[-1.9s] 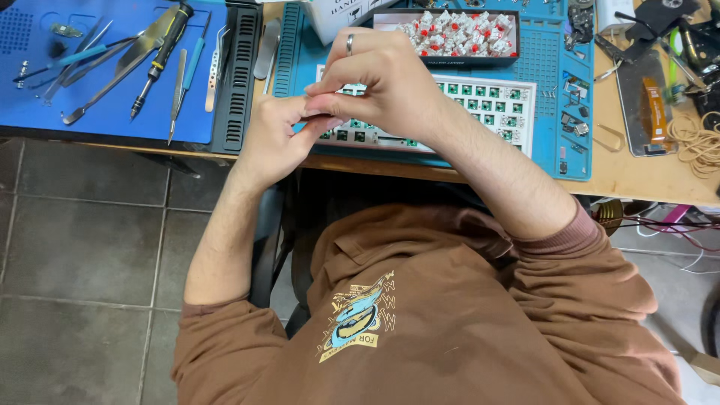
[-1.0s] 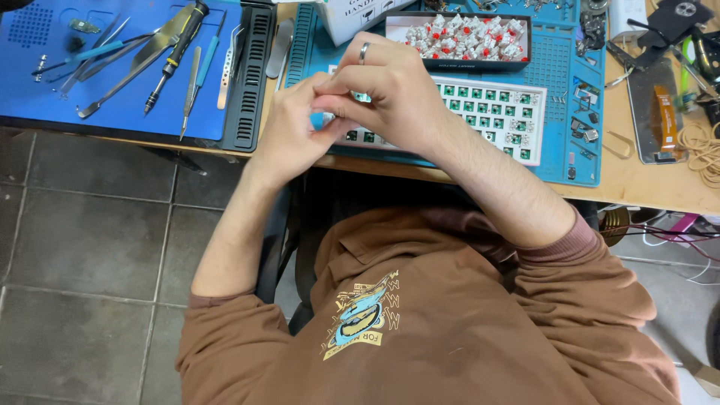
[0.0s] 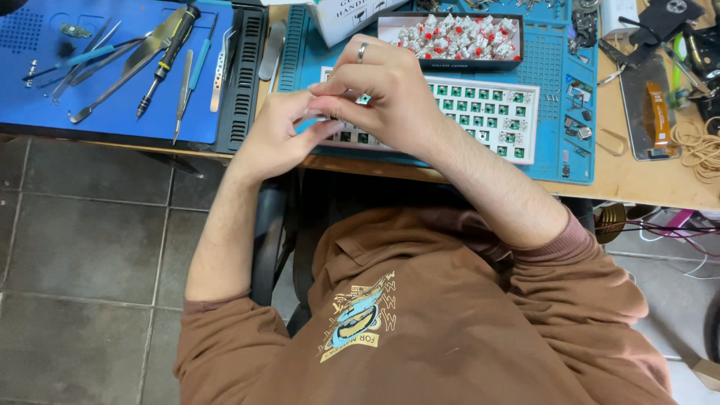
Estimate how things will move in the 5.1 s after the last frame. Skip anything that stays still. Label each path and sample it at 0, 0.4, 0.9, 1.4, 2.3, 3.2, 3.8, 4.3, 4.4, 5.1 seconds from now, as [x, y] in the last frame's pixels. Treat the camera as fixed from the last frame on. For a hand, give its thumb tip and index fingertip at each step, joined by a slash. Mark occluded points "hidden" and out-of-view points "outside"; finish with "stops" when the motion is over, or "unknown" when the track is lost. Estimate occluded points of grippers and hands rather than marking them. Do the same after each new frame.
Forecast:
black precision screwdriver: hidden [332, 106] [330, 125] [319, 113] [322, 97] outside outside outside outside [446, 28]
left hand: [338, 122]/[337, 118] [342, 120]/[338, 115] [334, 131]/[333, 127] [320, 130]/[314, 134] [320, 126]/[320, 130] [449, 108]/[445, 113] [537, 76]/[527, 80] [557, 60]/[529, 74] [566, 46]/[542, 65] [331, 46]/[311, 94]
right hand: [309, 104]/[317, 99] [308, 124]/[313, 106] [327, 109]/[321, 90] [327, 115]/[312, 92] [327, 109]/[319, 74] outside outside outside outside [435, 22]/outside

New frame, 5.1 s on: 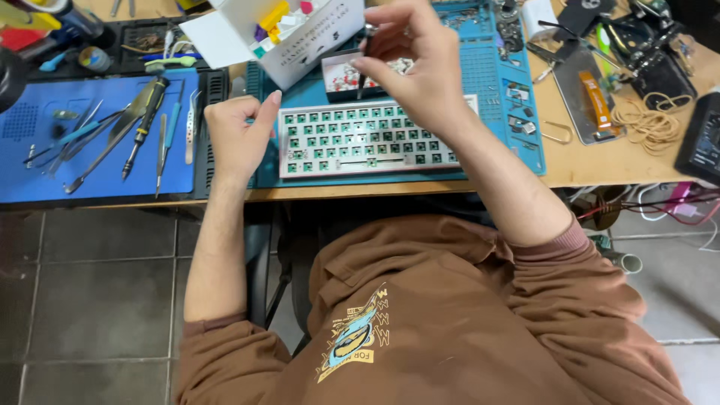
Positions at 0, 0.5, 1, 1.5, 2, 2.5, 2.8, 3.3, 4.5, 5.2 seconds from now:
black precision screwdriver: [363, 63] [284, 85] [284, 87] [288, 86] [288, 85] [286, 90] [287, 92] [286, 89] stops
left hand: [277, 92]/[268, 136] [269, 94]/[244, 132] [273, 93]/[255, 125] [288, 104]/[292, 88] [290, 98]/[293, 86] [298, 96]/[299, 103] [297, 94]/[299, 97] [292, 87]/[298, 89] [300, 84]/[289, 80] [303, 92]/[290, 61]
right hand: [354, 59]/[371, 21] [272, 85]/[277, 57] [274, 88]/[278, 62] [273, 86]/[281, 64] [273, 88]/[279, 62] [261, 75]/[284, 73] [260, 78]/[282, 74] [267, 71]/[266, 62] [257, 69]/[271, 71] [255, 69]/[266, 67]

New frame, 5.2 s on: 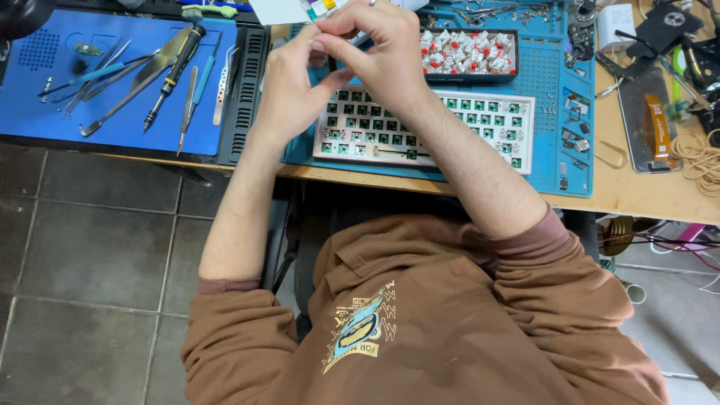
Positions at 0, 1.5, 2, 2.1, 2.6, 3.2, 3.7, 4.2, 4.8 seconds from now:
black precision screwdriver: [332, 62] [328, 58] [565, 46] [681, 63] outside outside outside [636, 91] [517, 27]
left hand: [351, 70]/[344, 33] [333, 90]/[332, 83] [354, 96]/[354, 96] [397, 107]/[393, 109] [534, 88]/[531, 97] [530, 94]/[517, 104] [535, 94]/[518, 109] [464, 47]/[458, 62] [351, 89]/[360, 87]
right hand: [311, 37]/[322, 36] [319, 56]/[314, 30] [533, 52]/[596, 29] [670, 60]/outside outside outside outside [624, 79]/[675, 57] [542, 13]/outside

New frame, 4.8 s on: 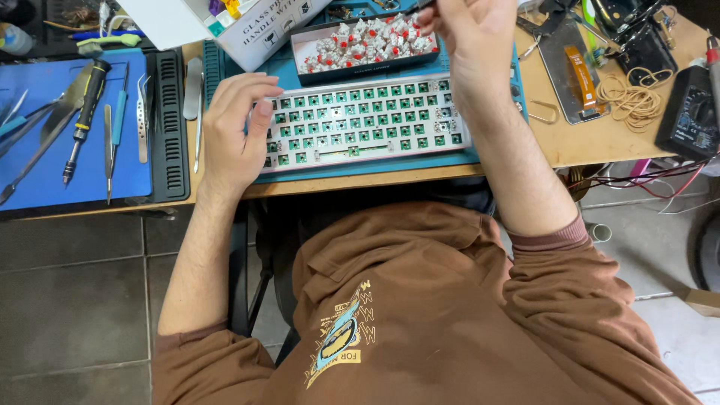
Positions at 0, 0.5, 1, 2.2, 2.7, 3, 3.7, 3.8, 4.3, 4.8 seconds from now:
black precision screwdriver: [421, 6] [296, 57] [292, 78] [295, 82] [295, 84] [290, 81] [350, 45] [425, 43] outside outside
left hand: [266, 101]/[279, 96] [231, 88]/[260, 84] [240, 91]/[263, 90] [301, 108]/[305, 86] [303, 97]/[307, 88] [301, 91]/[298, 95] [303, 113]/[310, 114] [316, 140]/[306, 136] [380, 249]/[379, 235] [355, 164]/[335, 154]
right hand: outside [286, 60]/[302, 45] [288, 92]/[281, 51] [275, 84]/[284, 69] [280, 79]/[280, 66] [281, 77]/[275, 60] [364, 15]/[386, 7] [451, 15]/[477, 6] outside outside

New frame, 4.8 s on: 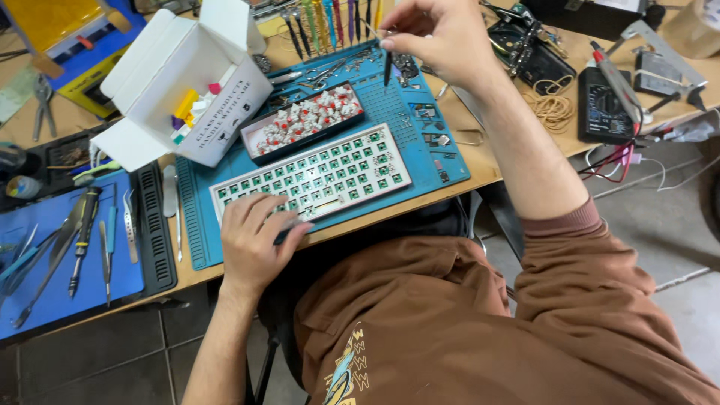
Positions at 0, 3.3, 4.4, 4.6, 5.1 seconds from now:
small white-handled brush: [285, 78] [285, 78] hidden hidden [340, 54]
left hand: [312, 223]/[294, 218] [310, 209]/[281, 201] [310, 206]/[281, 199] [309, 207]/[283, 199] [304, 204]/[281, 195]
right hand: [382, 43]/[384, 32] [300, 31]/[312, 41] [295, 62]/[312, 53] [301, 63]/[315, 52] [346, 48]/[347, 36]

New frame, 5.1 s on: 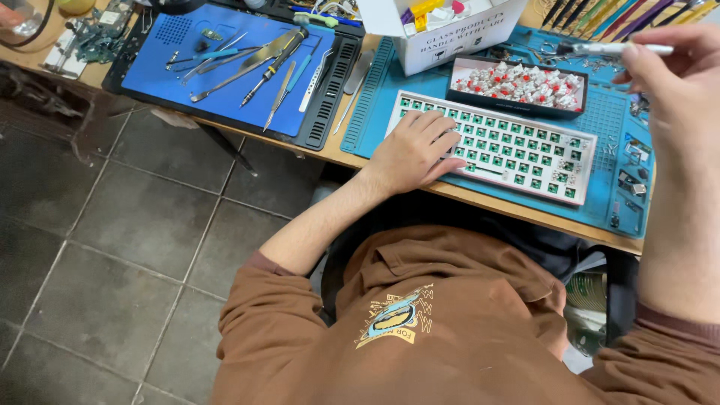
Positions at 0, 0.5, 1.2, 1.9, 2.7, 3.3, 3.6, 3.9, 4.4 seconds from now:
small white-handled brush: [615, 48] [689, 111] [634, 151] [516, 174] [512, 172] [527, 175] [532, 176] [534, 176] [540, 178]
left hand: [467, 163]/[453, 143] [463, 164]/[452, 143] [457, 166]/[453, 140] [476, 159]/[475, 147] [469, 159]/[465, 153] [490, 167]/[486, 155] [494, 174]/[495, 165] [494, 171]/[486, 164] [504, 181]/[495, 169]
right hand: [628, 46]/[639, 35] [687, 129]/[676, 101] [578, 170]/[607, 159] [538, 182]/[532, 167] [554, 185]/[556, 175] [563, 186]/[565, 173] [578, 181]/[559, 168] [573, 185]/[574, 173] [572, 185]/[566, 169]

